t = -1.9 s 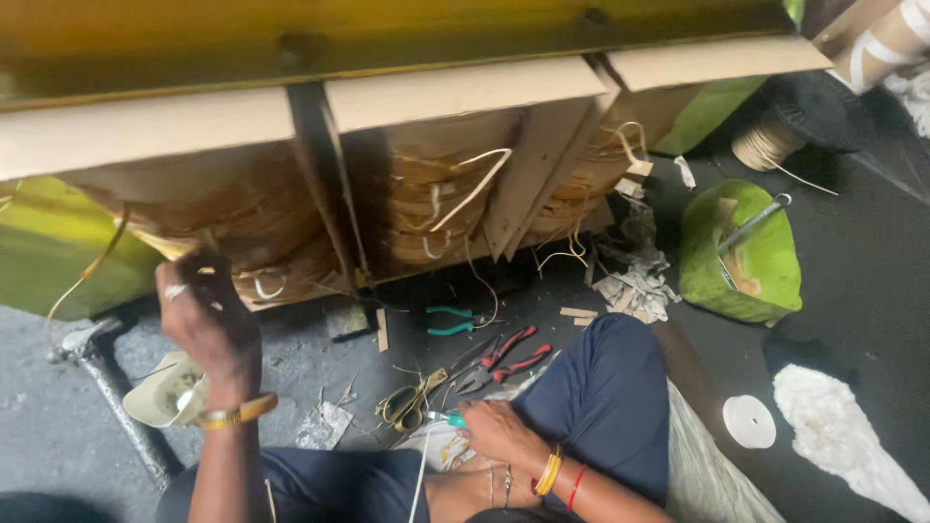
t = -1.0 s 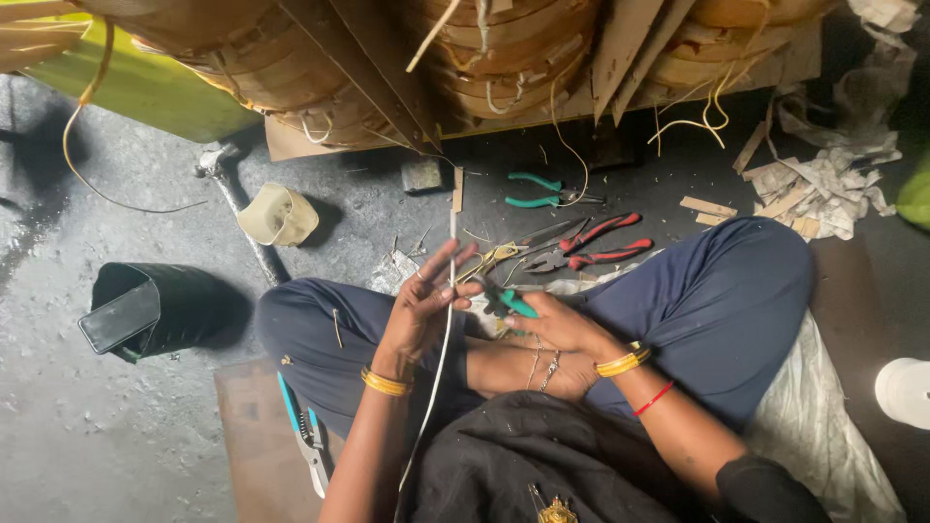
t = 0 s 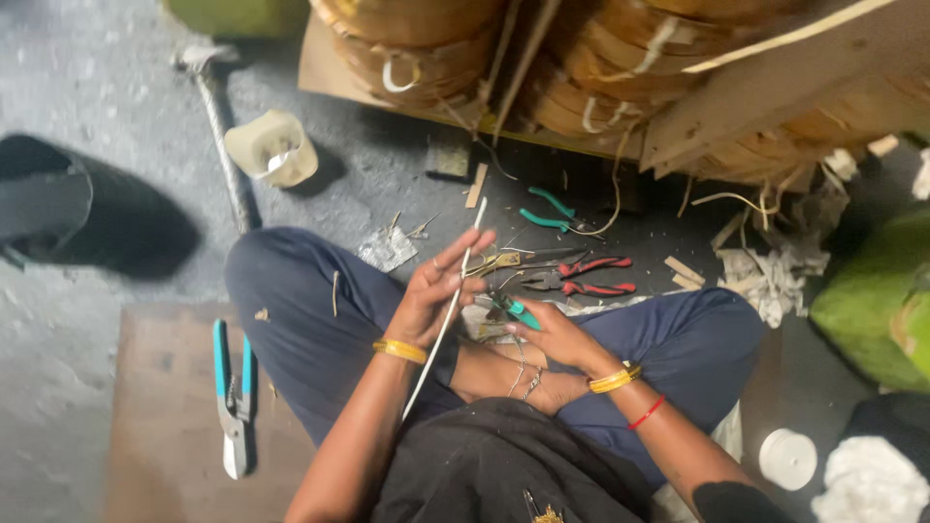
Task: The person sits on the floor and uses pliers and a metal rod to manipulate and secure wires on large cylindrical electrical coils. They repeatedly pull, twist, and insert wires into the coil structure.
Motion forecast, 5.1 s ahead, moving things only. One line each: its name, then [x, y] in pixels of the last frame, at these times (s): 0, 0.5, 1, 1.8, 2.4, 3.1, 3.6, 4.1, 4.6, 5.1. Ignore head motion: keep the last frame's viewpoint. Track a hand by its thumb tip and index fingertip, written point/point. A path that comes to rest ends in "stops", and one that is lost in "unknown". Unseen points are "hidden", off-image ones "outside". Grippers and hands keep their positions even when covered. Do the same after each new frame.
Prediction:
teal-handled wire cutters: [520, 312] [484, 325] [483, 336] [486, 303] stops
long white insulating sleeve: [448, 312] [468, 292] [464, 292] [415, 368] [389, 334] stops
flat metal scraping blade: [555, 254] [555, 254] [555, 254] [574, 275] [591, 293] [704, 255] [728, 265] [717, 222] [771, 219] hidden
thin coil lead wire: hidden hidden hidden hidden hidden [759, 195] [787, 176] [685, 208] [710, 187] [707, 198]
left hand: [465, 279]/[483, 233] [460, 265]/[475, 216] [448, 250]/[454, 204] [490, 247]/[495, 234] outside [780, 107]/[786, 122] [780, 188]/[766, 197] [695, 186]/[688, 186] [715, 194]/[713, 181] [709, 217]/[716, 190]
right hand: [505, 330]/[493, 307] [481, 344]/[468, 314] [472, 349]/[475, 326] [537, 304]/[524, 290] [607, 317]/[621, 299] [706, 283]/[687, 284] [726, 259]/[728, 249] [678, 228]/[674, 223] [782, 234]/[781, 225] [754, 196]/[746, 189]

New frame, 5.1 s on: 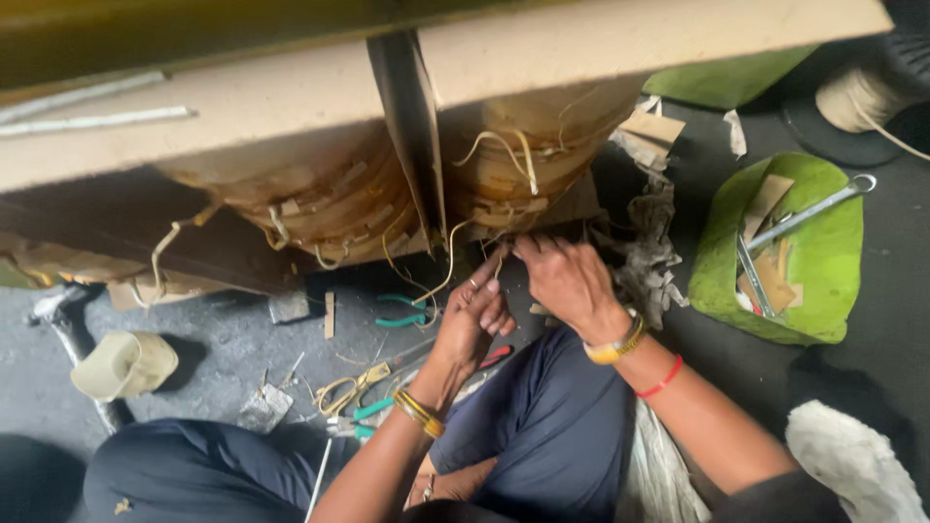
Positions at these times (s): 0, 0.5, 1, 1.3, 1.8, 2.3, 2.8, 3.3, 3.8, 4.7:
flat metal scraping blade: hidden hidden hidden hidden hidden hidden [565, 308] [555, 249] [561, 234] hidden
thin coil lead wire: [498, 264] [492, 261] [496, 261] [501, 259] [496, 267] [486, 289] [487, 274] [483, 269] [504, 267] [504, 267]
thin coil lead wire: hidden hidden hidden hidden hidden [523, 228] [523, 228] [523, 228] [527, 251] [541, 248]
left hand: [500, 284]/[508, 252] [489, 289]/[502, 283] [480, 293]/[492, 287] [496, 284]/[504, 287] [489, 292]/[496, 296] [485, 333]/[490, 338] [479, 329]/[485, 343] [480, 276]/[473, 252] [525, 272]/[519, 246] [540, 277]/[549, 270]
right hand: [536, 247]/[529, 243] [529, 268]/[526, 263] [529, 271]/[533, 266] [530, 281]/[533, 272] [532, 279]/[537, 280] [529, 309]/[532, 310] [578, 316]/[576, 318] [568, 264]/[562, 267] [586, 247]/[574, 236] [576, 256]/[563, 246]

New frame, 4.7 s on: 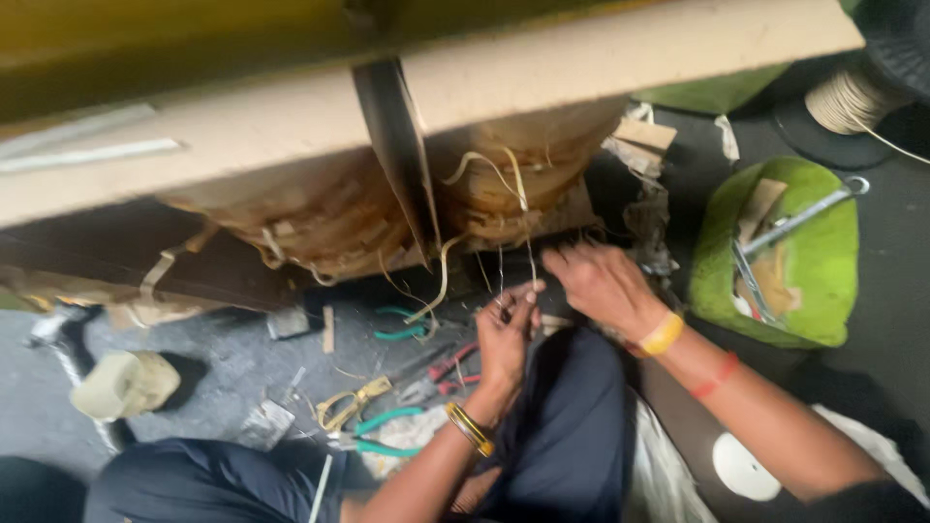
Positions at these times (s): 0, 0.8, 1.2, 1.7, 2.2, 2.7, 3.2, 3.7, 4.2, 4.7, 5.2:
short white insulating sleeve: [90, 154] [90, 154] [90, 154] [90, 154] [367, 333] [475, 402] [532, 439] [539, 376] [545, 315] [551, 256] [512, 348]
thin coil lead wire: [501, 266] [501, 266] [501, 266] [501, 266] hidden hidden hidden [489, 297] [483, 300] [479, 302] [487, 305]
thin coil lead wire: [532, 261] [521, 291] stops
left hand: [534, 288]/[542, 280] [519, 403]/[522, 399] [307, 465]/[289, 443] [321, 498]/[304, 453] [320, 429]/[317, 402] [463, 250]/[463, 252] [469, 228]/[471, 229] [480, 225]/[474, 218] [481, 231]/[479, 221] [482, 228]/[486, 228] [484, 226]/[492, 230]
right hand: [569, 266]/[555, 257] [608, 417]/[603, 412] [479, 439]/[477, 429] [212, 349]/[185, 319] unknown

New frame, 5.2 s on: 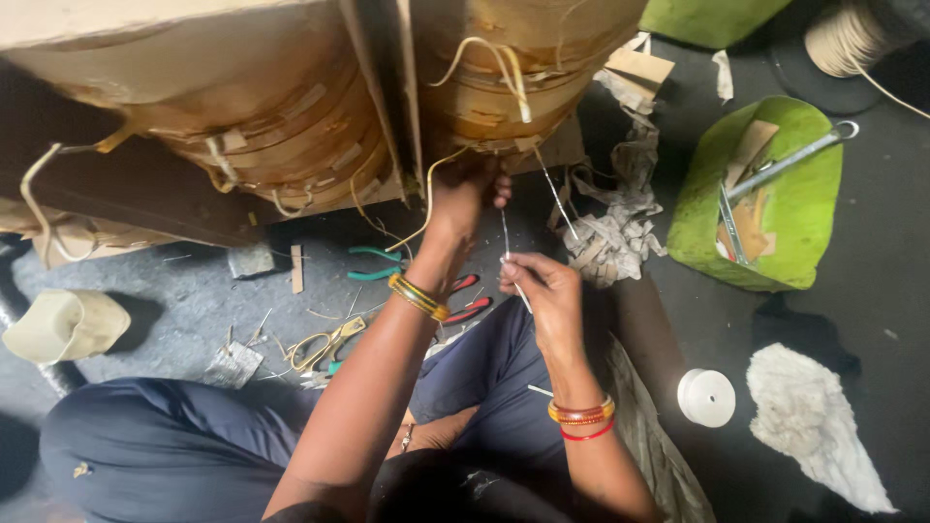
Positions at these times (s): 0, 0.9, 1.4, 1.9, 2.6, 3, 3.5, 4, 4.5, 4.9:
short white insulating sleeve: [519, 288] [509, 267] [502, 273] [510, 227] [523, 228] [516, 185] [516, 171] [517, 160] stops
thin coil lead wire: [504, 230] [505, 211] [509, 214] [521, 204] [536, 207] hidden hidden hidden hidden [528, 215]
left hand: [494, 161]/[501, 166] [503, 167]/[505, 164] [500, 165]/[498, 166] [502, 166]/[495, 158] [510, 170]/[507, 178] [513, 171]/[501, 181] [512, 170]/[506, 173] [517, 174]/[513, 173] [507, 167]/[494, 169] [511, 174]/[509, 177]
right hand: [509, 265]/[505, 257] [503, 241]/[500, 235] [503, 253]/[496, 245] [511, 198]/[510, 183] [509, 188]/[497, 197] [507, 194]/[500, 200] [511, 192]/[509, 200] [519, 187]/[510, 205] [507, 215]/[503, 206] [516, 206]/[509, 212]

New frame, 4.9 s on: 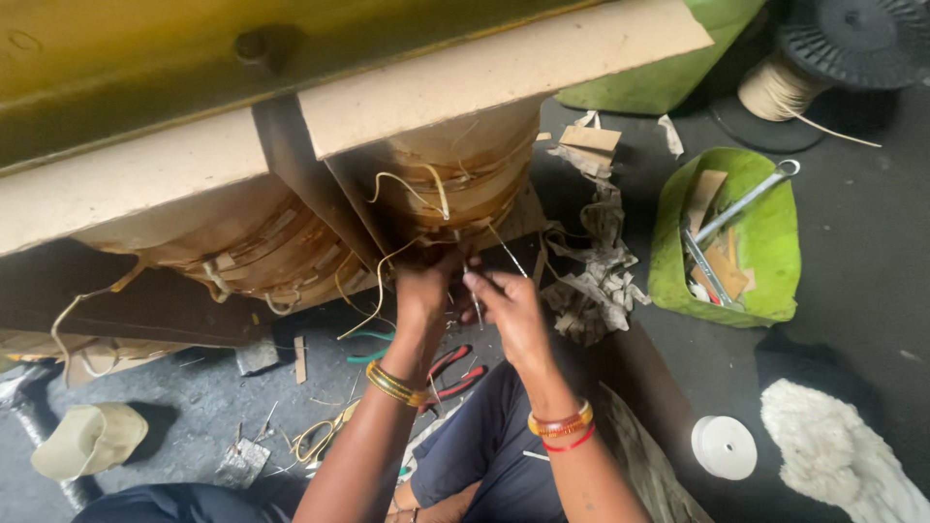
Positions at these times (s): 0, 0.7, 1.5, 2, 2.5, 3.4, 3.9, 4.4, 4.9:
short white insulating sleeve: [536, 456] [536, 456] [525, 359] [494, 353] [493, 356] [494, 345] [491, 302] [488, 287] [485, 292]
thin coil lead wire: [510, 253] [510, 253] [474, 269] [478, 278] [478, 279] [480, 282] [481, 264] stops
left hand: [462, 253]/[463, 255] [450, 250]/[462, 243] [472, 244]/[476, 245] [470, 244]/[478, 247] [470, 243]/[479, 250] [478, 249]/[477, 244] [478, 252]/[477, 248] [473, 249]/[475, 246] [481, 247]/[475, 252]
right hand: [471, 282]/[465, 287] [475, 310]/[465, 320] [517, 349]/[516, 335] [485, 336]/[484, 323] [484, 339]/[483, 324] [483, 316]/[485, 302] [483, 274]/[497, 264] [479, 282]/[478, 276] [478, 281]/[480, 277]

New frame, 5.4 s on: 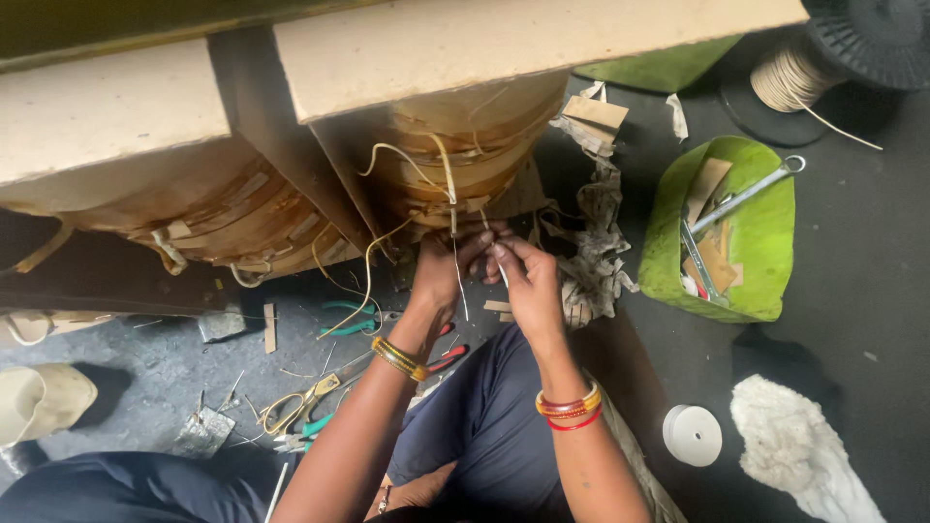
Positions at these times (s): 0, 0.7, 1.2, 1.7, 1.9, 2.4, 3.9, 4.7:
short white insulating sleeve: [496, 253] [495, 243] [490, 232] [496, 219] [496, 219] [496, 219] hidden hidden
thin coil lead wire: [487, 230] [493, 240] [494, 253] [502, 246] [504, 245] [494, 249] [508, 257] [454, 266]
left hand: [490, 236]/[498, 232] [491, 237]/[500, 238] [489, 248]/[504, 256] [465, 235]/[479, 235] [487, 230]/[498, 235] [439, 248]/[435, 241] [483, 250]/[494, 232] [464, 238]/[488, 227]
right hand: [494, 249]/[483, 256] [498, 256]/[484, 264] [499, 274]/[488, 285] [513, 266]/[495, 270] [508, 261]/[495, 269] [500, 251]/[491, 246] [476, 260]/[467, 246] [478, 262]/[480, 246]

